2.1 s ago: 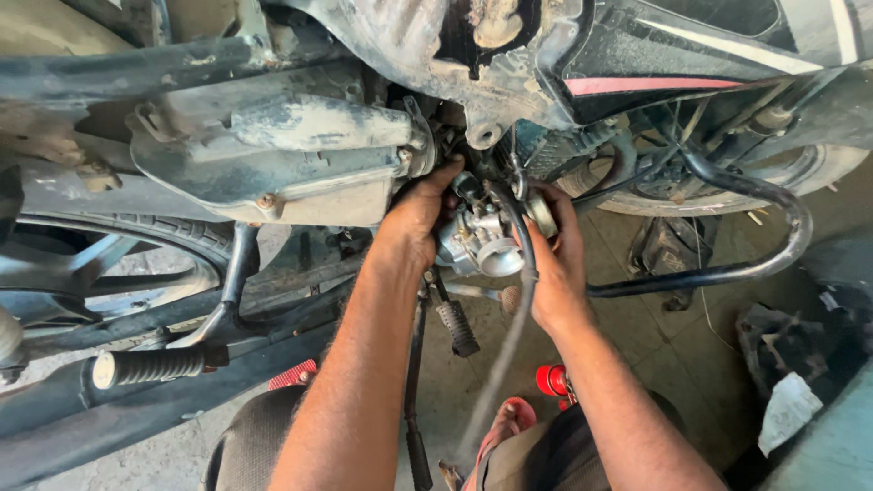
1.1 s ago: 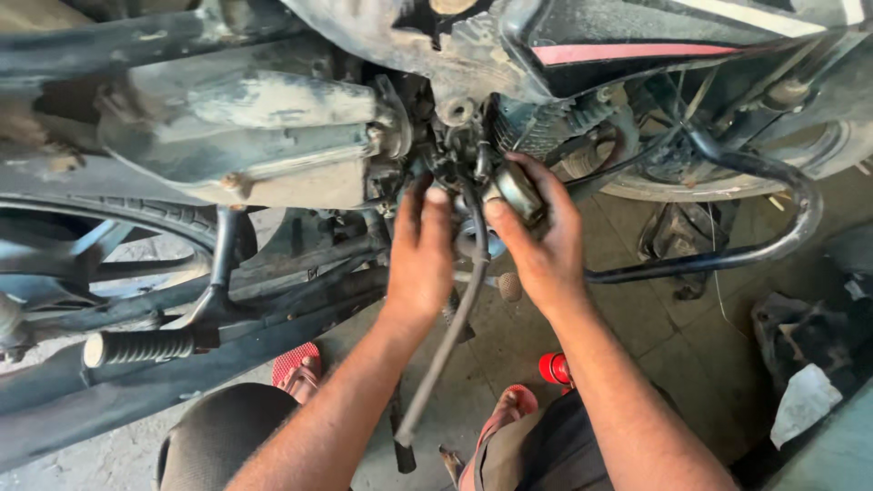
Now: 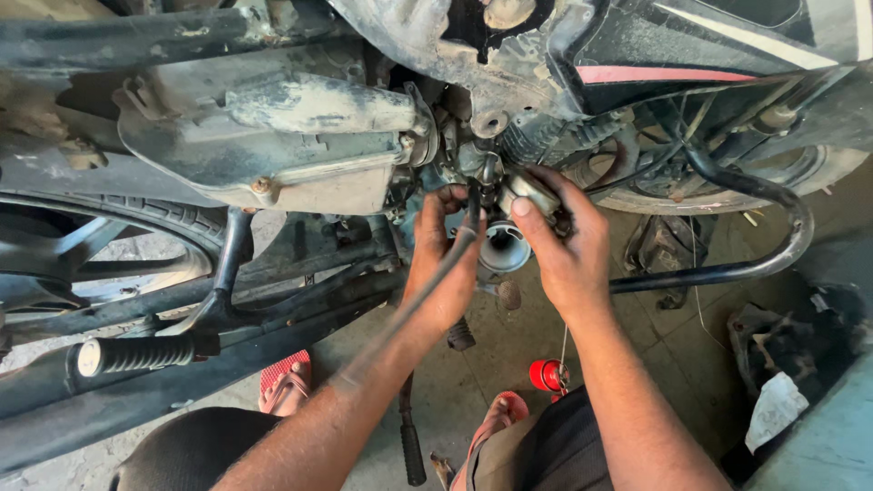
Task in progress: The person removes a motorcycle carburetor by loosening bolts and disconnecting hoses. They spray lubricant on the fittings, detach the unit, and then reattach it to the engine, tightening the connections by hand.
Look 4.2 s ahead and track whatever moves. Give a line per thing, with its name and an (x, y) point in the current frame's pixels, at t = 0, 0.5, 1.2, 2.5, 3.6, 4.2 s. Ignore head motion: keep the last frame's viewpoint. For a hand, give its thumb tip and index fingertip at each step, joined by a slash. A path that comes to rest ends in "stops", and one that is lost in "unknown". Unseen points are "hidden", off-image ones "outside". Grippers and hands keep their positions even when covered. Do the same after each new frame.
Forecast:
silver carburetor with attached black hose: (502, 229) (502, 223) (495, 223) (521, 223) (509, 216) (509, 214)
left hand: (478, 209)/(464, 192) (455, 190)/(467, 197) (509, 263)/(472, 177) (531, 258)/(504, 176) (520, 241)/(495, 160) (521, 245)/(496, 153)
right hand: (520, 203)/(526, 174) (528, 203)/(530, 172) (537, 176)/(492, 142) (548, 196)/(534, 169) (537, 179)/(521, 154) (533, 183)/(526, 149)

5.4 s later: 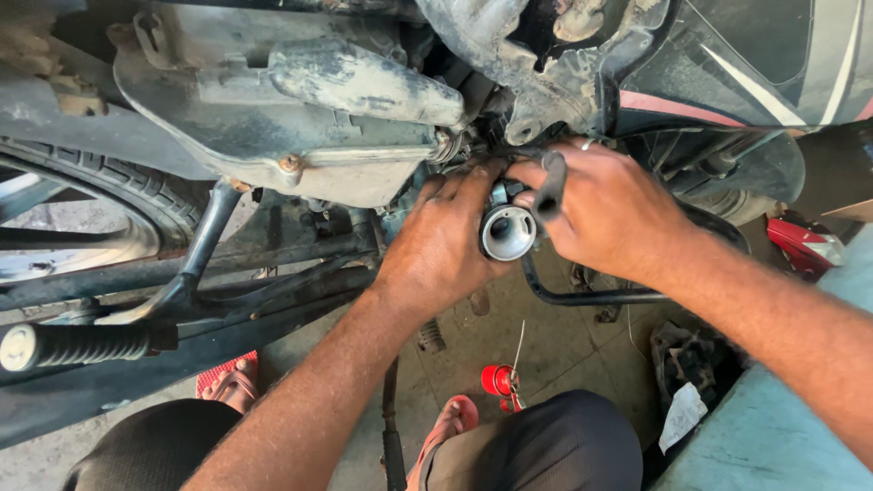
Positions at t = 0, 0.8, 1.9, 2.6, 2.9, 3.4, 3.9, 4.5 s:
silver carburetor with attached black hose: (509, 221) (509, 222) (506, 220) (502, 221) (499, 221) (492, 223) stops
left hand: (508, 258)/(493, 162) (511, 259)/(500, 165) (509, 256)/(483, 168) (504, 250)/(483, 170) (498, 246)/(483, 166) (495, 243)/(490, 173) (489, 246)/(475, 177) (493, 251)/(486, 178)
right hand: (529, 202)/(520, 177) (537, 191)/(524, 169) (518, 191)/(522, 166) (523, 185)/(519, 163) (515, 199)/(522, 169) (502, 195)/(510, 178) stops

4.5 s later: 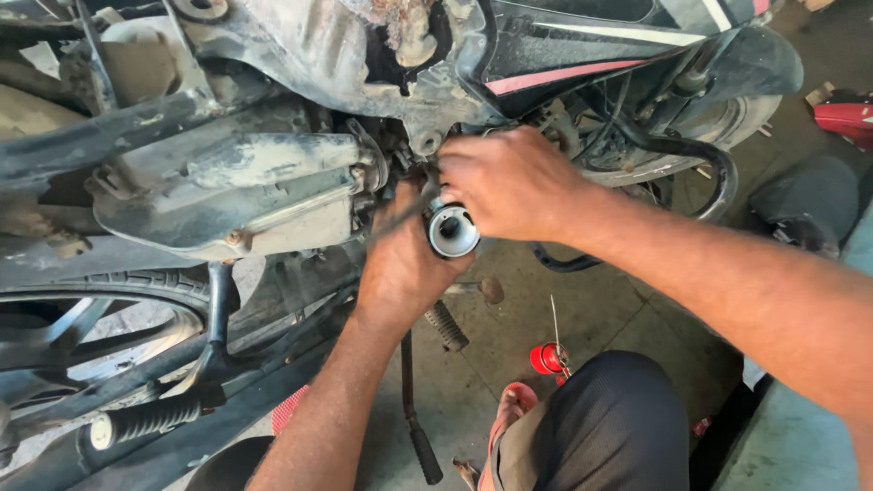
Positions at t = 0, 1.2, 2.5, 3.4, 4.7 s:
silver carburetor with attached black hose: (452, 224) (453, 228) (443, 225) (477, 225) (517, 224)
left hand: (467, 246)/(436, 184) (467, 242)/(427, 175) (465, 248)/(422, 188) (499, 256)/(446, 199) (442, 146)/(445, 145)
right hand: (451, 193)/(452, 174) (459, 189)/(447, 178) (445, 192)/(450, 184) (523, 194)/(486, 188) (554, 186)/(521, 183)

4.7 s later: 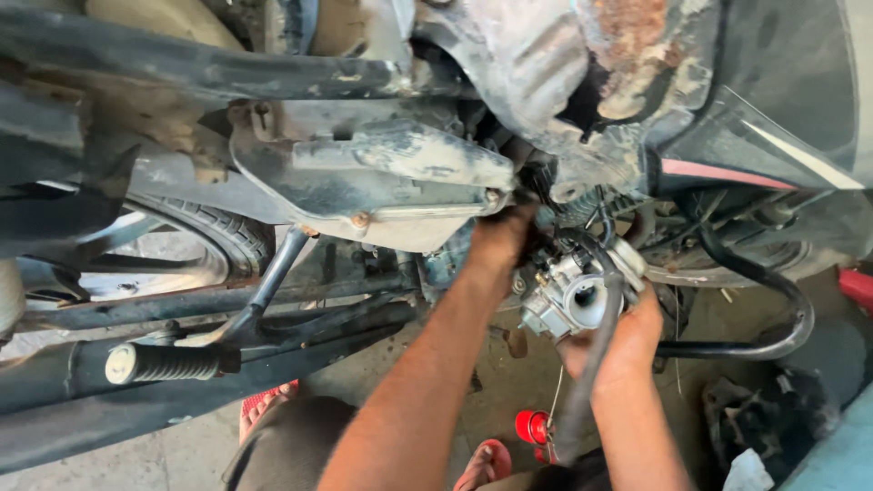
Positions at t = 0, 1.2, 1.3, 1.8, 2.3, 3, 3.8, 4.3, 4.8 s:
silver carburetor with attached black hose: (580, 291) (564, 280) (565, 279) (557, 276) (563, 275) (564, 275) (566, 273) (556, 269) (552, 270)
left hand: (533, 190)/(530, 189) (509, 201)/(497, 188) (510, 204)/(494, 189) (504, 208)/(504, 206) (507, 204)/(512, 201) (507, 205)/(507, 207) (510, 203)/(513, 215) (540, 218)/(507, 209) (528, 222)/(489, 213)
right hand: (632, 268)/(598, 252) (614, 247)/(573, 236) (615, 247)/(574, 234) (604, 246)/(566, 229) (618, 246)/(574, 225) (620, 246)/(570, 220) (620, 242)/(573, 216) (611, 247)/(559, 218) (598, 238)/(554, 213)

